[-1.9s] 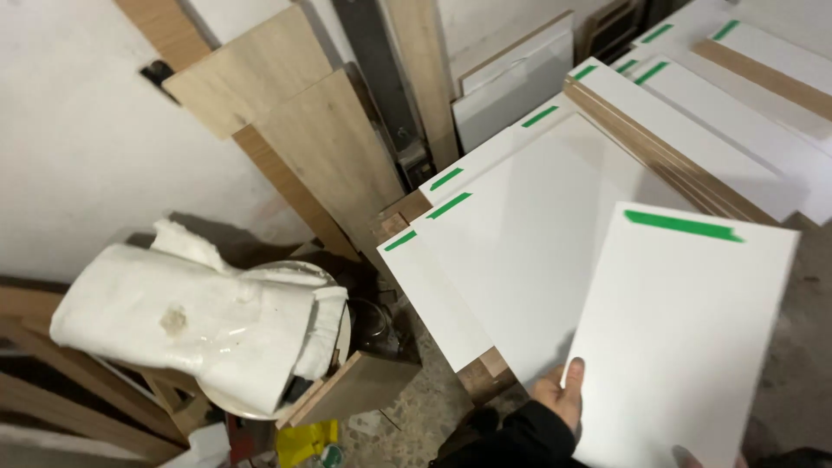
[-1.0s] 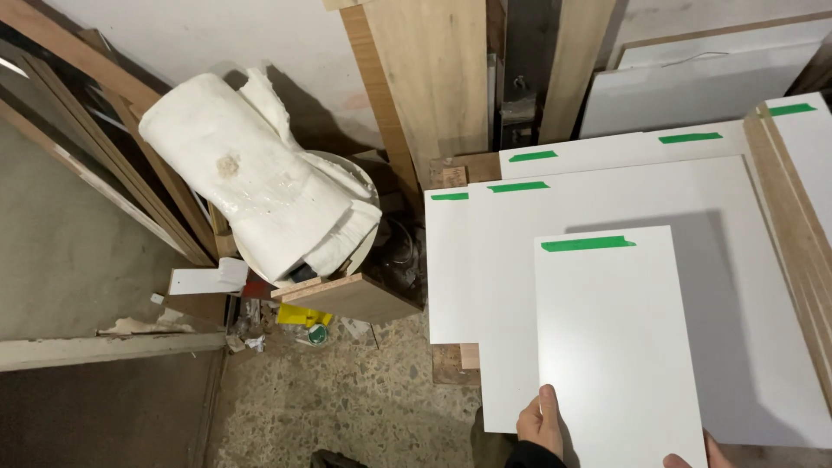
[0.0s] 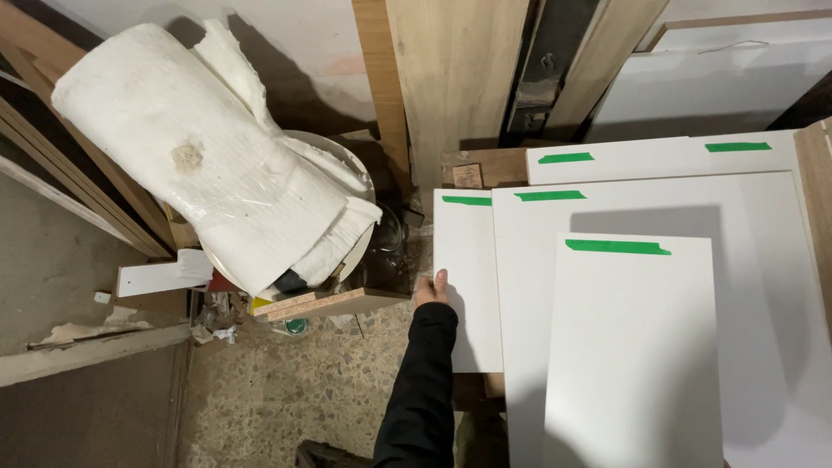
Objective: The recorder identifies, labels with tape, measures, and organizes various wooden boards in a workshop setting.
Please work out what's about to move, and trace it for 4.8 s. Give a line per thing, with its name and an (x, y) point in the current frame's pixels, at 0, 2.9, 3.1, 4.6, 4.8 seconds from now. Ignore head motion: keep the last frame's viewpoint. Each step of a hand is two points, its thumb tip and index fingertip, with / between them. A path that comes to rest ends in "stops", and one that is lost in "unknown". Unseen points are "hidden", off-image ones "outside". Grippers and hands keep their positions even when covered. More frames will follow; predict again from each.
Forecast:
white board with green tape: (633, 358) outside hidden hidden hidden
left hand: (443, 271)/(437, 286) outside unknown

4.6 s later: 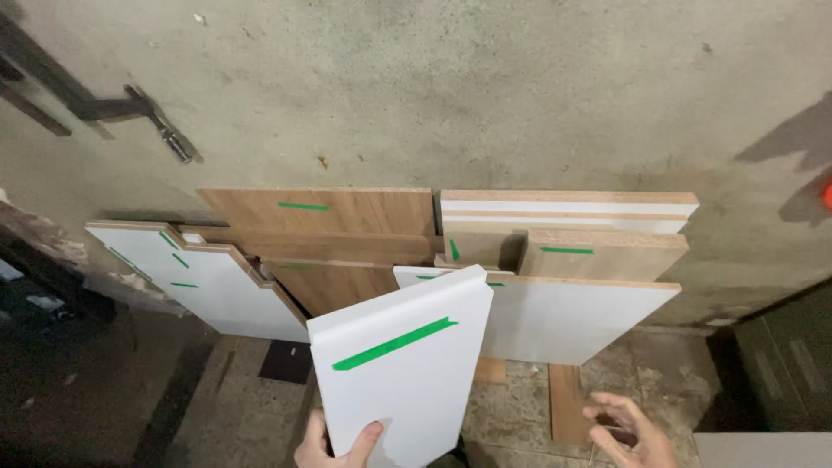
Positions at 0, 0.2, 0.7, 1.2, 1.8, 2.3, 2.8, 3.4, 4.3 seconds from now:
white board with green tape: (400, 383) (390, 332) (273, 457) outside outside outside outside outside outside
second white board with green tape: (394, 299) (393, 257) (218, 390) outside outside outside outside outside outside
left hand: (370, 415)/(345, 402) (365, 371)/(335, 367) outside outside outside outside outside outside outside
right hand: (594, 422)/(599, 401) (596, 369)/(602, 354) (468, 329)/(460, 311) (404, 406)/(409, 377) (187, 424)/(205, 394) outside outside outside outside

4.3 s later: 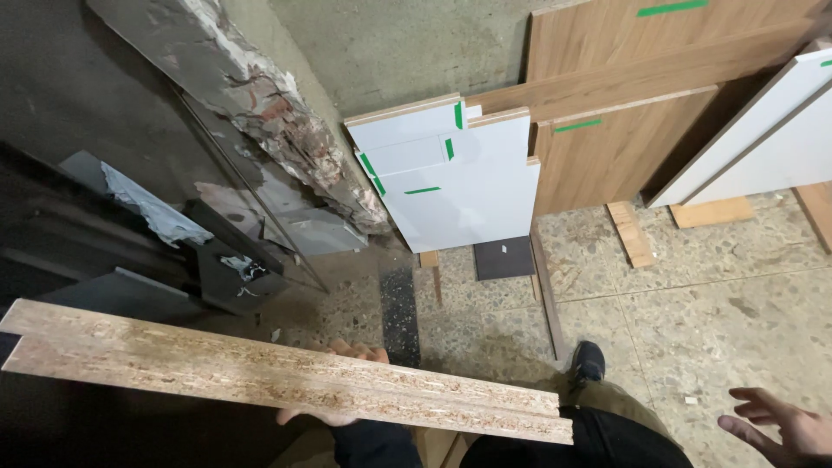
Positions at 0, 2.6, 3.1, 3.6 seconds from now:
white board with green tape: (286, 386) outside outside outside
second white board with green tape: (289, 360) outside outside outside
left hand: (280, 419)/(327, 349) outside outside outside

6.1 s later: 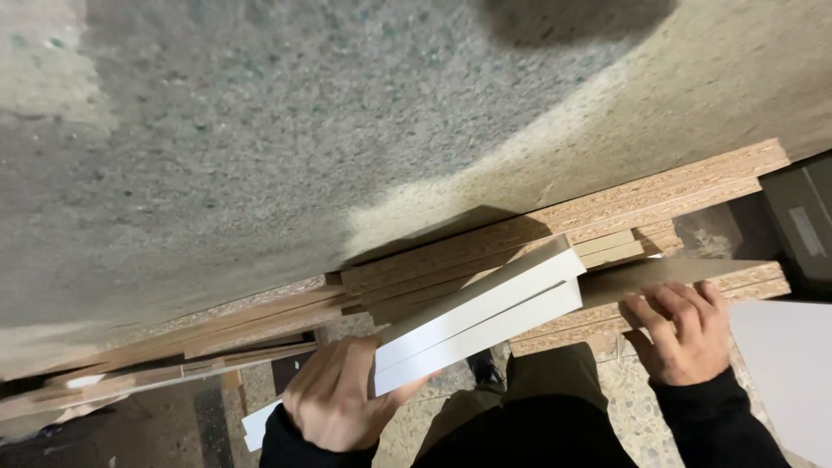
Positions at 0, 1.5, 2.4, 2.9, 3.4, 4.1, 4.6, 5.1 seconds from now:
white board with green tape: (449, 338) (515, 279) (543, 241) (510, 214) (512, 227) (544, 207) (515, 225) (500, 228)
second white board with green tape: (445, 319) (514, 252) (547, 207) (498, 169) (512, 175) (543, 168) (511, 183) (492, 188)
pair of light wood-grain chipboard panels: (630, 309) (612, 277) stops
left hand: (420, 365)/(374, 346) (517, 300)/(459, 265) (555, 253)/(499, 218) (434, 275)/(394, 268) (367, 281)/(332, 272) (380, 277)/(362, 274) (352, 284)/(335, 281) (338, 287)/(321, 284)
right hand: (637, 315)/(632, 296) (629, 380)/(667, 362) (518, 318)/(576, 252) (495, 299)/(565, 226) (635, 201)/(741, 158) (668, 184)/(716, 163) (627, 195)/(682, 173) (600, 202)/(660, 179)

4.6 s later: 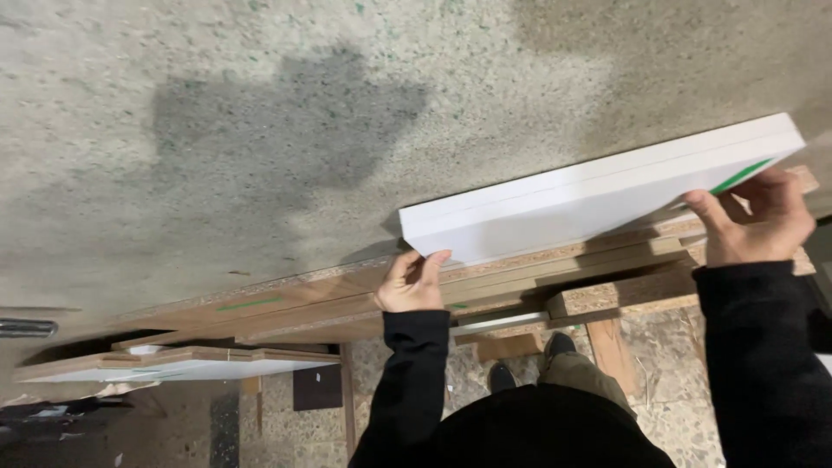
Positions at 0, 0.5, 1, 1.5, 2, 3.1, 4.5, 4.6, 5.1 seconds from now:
white board with green tape: (591, 208) (578, 208) (575, 213) (564, 215) (568, 213) (556, 214) (576, 209) (576, 209) (568, 211)
second white board with green tape: (591, 173) (573, 175) (571, 179) (561, 176) (564, 176) (551, 181) (571, 177) stops
right hand: (688, 189)/(736, 173) (667, 192)/(718, 175) (670, 202)/(714, 191) (670, 195)/(717, 176) (669, 196)/(718, 178) (675, 217)/(691, 199) (668, 215)/(682, 205) (668, 214)/(682, 205) (661, 217)/(683, 198)

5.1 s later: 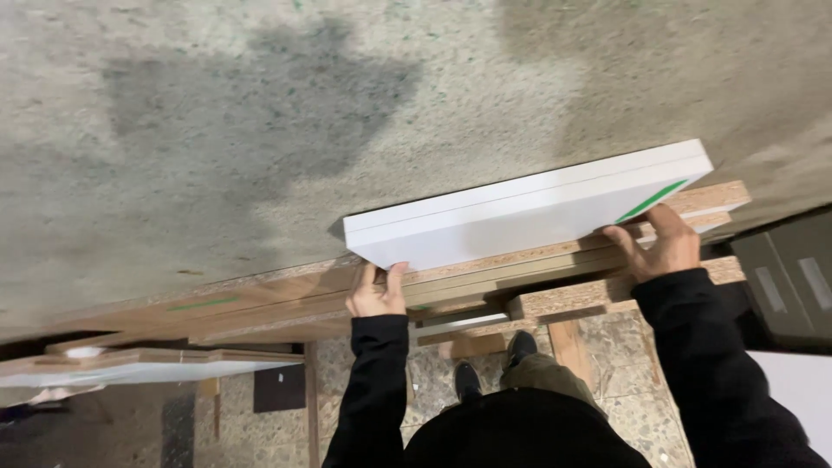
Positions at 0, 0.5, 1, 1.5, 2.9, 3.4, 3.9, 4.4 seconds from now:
white board with green tape: (523, 221) (518, 221) (528, 221) (523, 221) (503, 227) (490, 222) (484, 235) (494, 219)
second white board with green tape: (520, 187) (516, 187) (524, 187) (520, 189) (504, 190) (490, 171) (471, 174) (477, 181)
left hand: (402, 262)/(382, 253) (400, 262)/(384, 251) (404, 269)/(379, 250) (408, 272)/(386, 259) (406, 270)/(380, 254) (441, 319)/(431, 309) (572, 226)/(592, 177) (561, 204)/(578, 181)
right hand: (608, 229)/(629, 211) (612, 226)/(629, 215) (610, 236)/(630, 213) (609, 236)/(622, 215) (615, 241)/(627, 215) (668, 412)/(688, 403) outside (577, 270)/(638, 218)

